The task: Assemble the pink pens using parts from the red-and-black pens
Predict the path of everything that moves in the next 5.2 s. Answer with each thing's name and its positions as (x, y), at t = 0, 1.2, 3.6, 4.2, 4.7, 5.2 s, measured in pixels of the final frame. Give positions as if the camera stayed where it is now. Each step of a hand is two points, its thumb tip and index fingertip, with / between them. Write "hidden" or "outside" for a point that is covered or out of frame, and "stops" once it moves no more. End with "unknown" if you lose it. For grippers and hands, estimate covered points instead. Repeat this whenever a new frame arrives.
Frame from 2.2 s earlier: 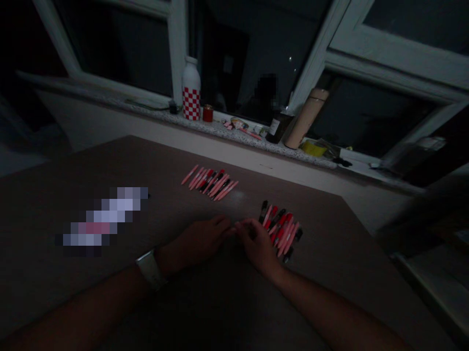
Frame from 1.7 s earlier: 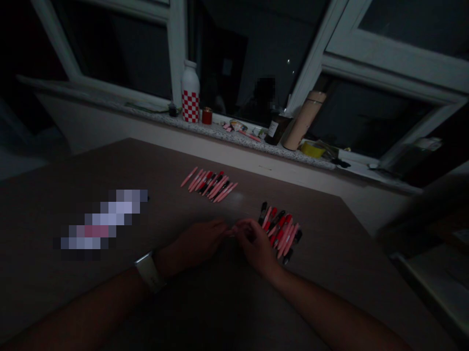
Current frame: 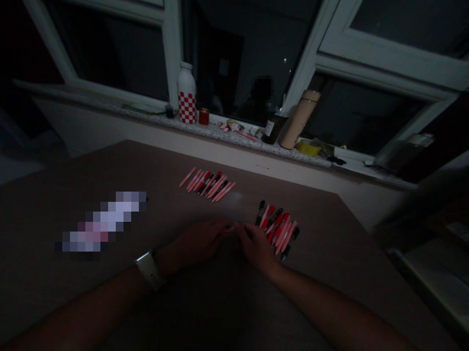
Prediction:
right hand: (235, 223)/(238, 240) (239, 220)/(236, 238) (221, 203)/(234, 235) (204, 222)/(219, 251) (207, 228)/(222, 253) (205, 237)/(220, 260)

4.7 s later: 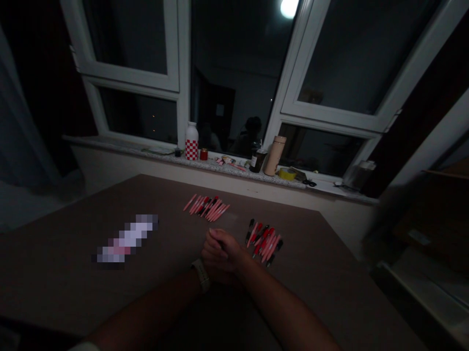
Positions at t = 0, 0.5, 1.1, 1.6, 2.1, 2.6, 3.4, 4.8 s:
black pen: (250, 229) (250, 229) (250, 229) (250, 229) (251, 226) (240, 231) (239, 238) (232, 233)
right hand: (209, 230)/(218, 248) (208, 235)/(217, 253) (244, 232)/(247, 245) (249, 235)/(251, 247) (252, 233)/(253, 244) (234, 228)/(233, 237) (235, 229)/(236, 241) (240, 227)/(237, 237)

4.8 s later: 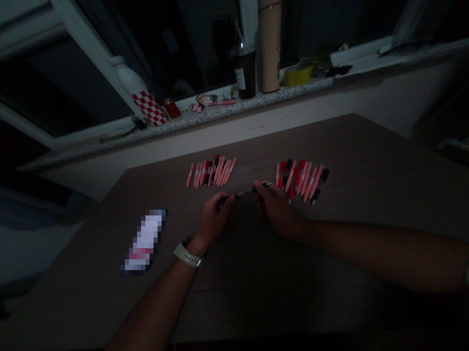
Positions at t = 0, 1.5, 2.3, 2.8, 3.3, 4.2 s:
black pen: (248, 191) (227, 208) stops
left hand: (235, 197)/(234, 203) (214, 187)/(233, 206) (212, 185)/(233, 204) (212, 185)/(236, 199) (212, 186)/(236, 198) (216, 186)/(237, 198)
right hand: (254, 182)/(256, 193) (235, 215)/(241, 231) (234, 214)/(234, 213) (236, 213)/(232, 210) (237, 206)/(235, 215) (237, 211)/(234, 209)

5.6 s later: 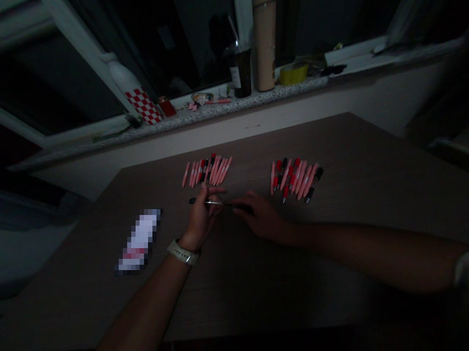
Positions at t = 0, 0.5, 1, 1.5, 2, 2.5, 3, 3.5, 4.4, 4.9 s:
black pen: (233, 205) (238, 204) (239, 201) (239, 202) (240, 205) (240, 205) (246, 205) (247, 204) (249, 200) (246, 205)
black pen grip section: (201, 201) (195, 202) (189, 203) (198, 202) (195, 201) (189, 199) (190, 197) (204, 198) (214, 201) (216, 200)
left hand: (206, 183)/(224, 191) (198, 182)/(214, 191) (190, 185)/(203, 190) (206, 184)/(220, 186) (201, 183)/(210, 186) (188, 182)/(199, 187) (199, 182)/(207, 187) (219, 188)/(221, 198) (228, 195)/(226, 195) (228, 198)/(228, 193)
right hand: (236, 211)/(228, 206) (238, 206)/(231, 204) (241, 202)/(229, 199) (240, 203)/(227, 198) (238, 206)/(228, 202) (239, 208)/(231, 205) (243, 207)/(238, 207) (244, 208)/(238, 206) (246, 202)/(238, 197) (244, 206)/(234, 203)

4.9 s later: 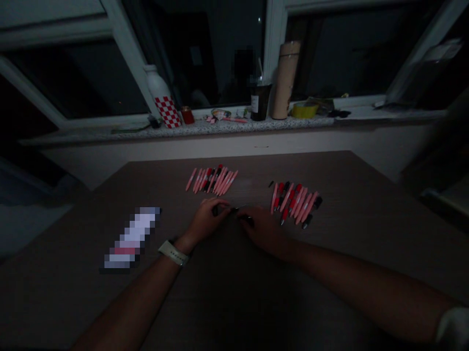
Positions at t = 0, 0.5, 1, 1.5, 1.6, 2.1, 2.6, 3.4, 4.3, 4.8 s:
black pen: (246, 219) (245, 219) (245, 218) (243, 221) (243, 220) (252, 205) (253, 206) (251, 210) (243, 221) (243, 216)
black pen grip section: (218, 210) (210, 206) (213, 204) (215, 211) (216, 211) (212, 210) (193, 227) (209, 216) (217, 214) (216, 212)
left hand: (229, 209)/(230, 205) (218, 201)/(223, 198) (221, 205)/(222, 197) (229, 210)/(231, 204) (230, 211)/(231, 205) (228, 209)/(228, 203) (202, 243)/(209, 233) (222, 220)/(221, 220) (229, 211)/(233, 211) (228, 210)/(231, 210)
right hand: (244, 220)/(235, 216) (242, 221)/(235, 215) (240, 219)/(234, 211) (233, 223)/(227, 216) (233, 223)/(226, 216) (249, 203)/(246, 207) (250, 201)/(250, 210) (245, 203)/(245, 210) (234, 221)/(227, 218) (237, 215)/(230, 213)

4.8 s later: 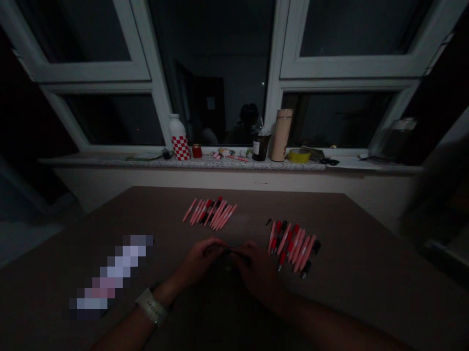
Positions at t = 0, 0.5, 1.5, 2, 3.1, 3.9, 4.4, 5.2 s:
black pen: (240, 256) (241, 256) (241, 257) (255, 247) (252, 249) (243, 249) (238, 252) (237, 252)
black pen grip section: (213, 250) (212, 250) (213, 251) (220, 258) (221, 247) (218, 244) (218, 247) (222, 260)
left hand: (225, 248)/(228, 249) (225, 247)/(228, 250) (227, 251)/(227, 244) (230, 264)/(233, 255) (227, 248)/(224, 245) (225, 246)/(224, 242) (227, 248)/(228, 244) (234, 265)/(237, 259)
right hand: (234, 255)/(227, 252) (235, 254)/(227, 253) (232, 254)/(228, 255) (247, 238)/(243, 239) (244, 241)/(239, 244) (238, 247)/(233, 247) (237, 252)/(230, 246) (239, 252)/(239, 241)

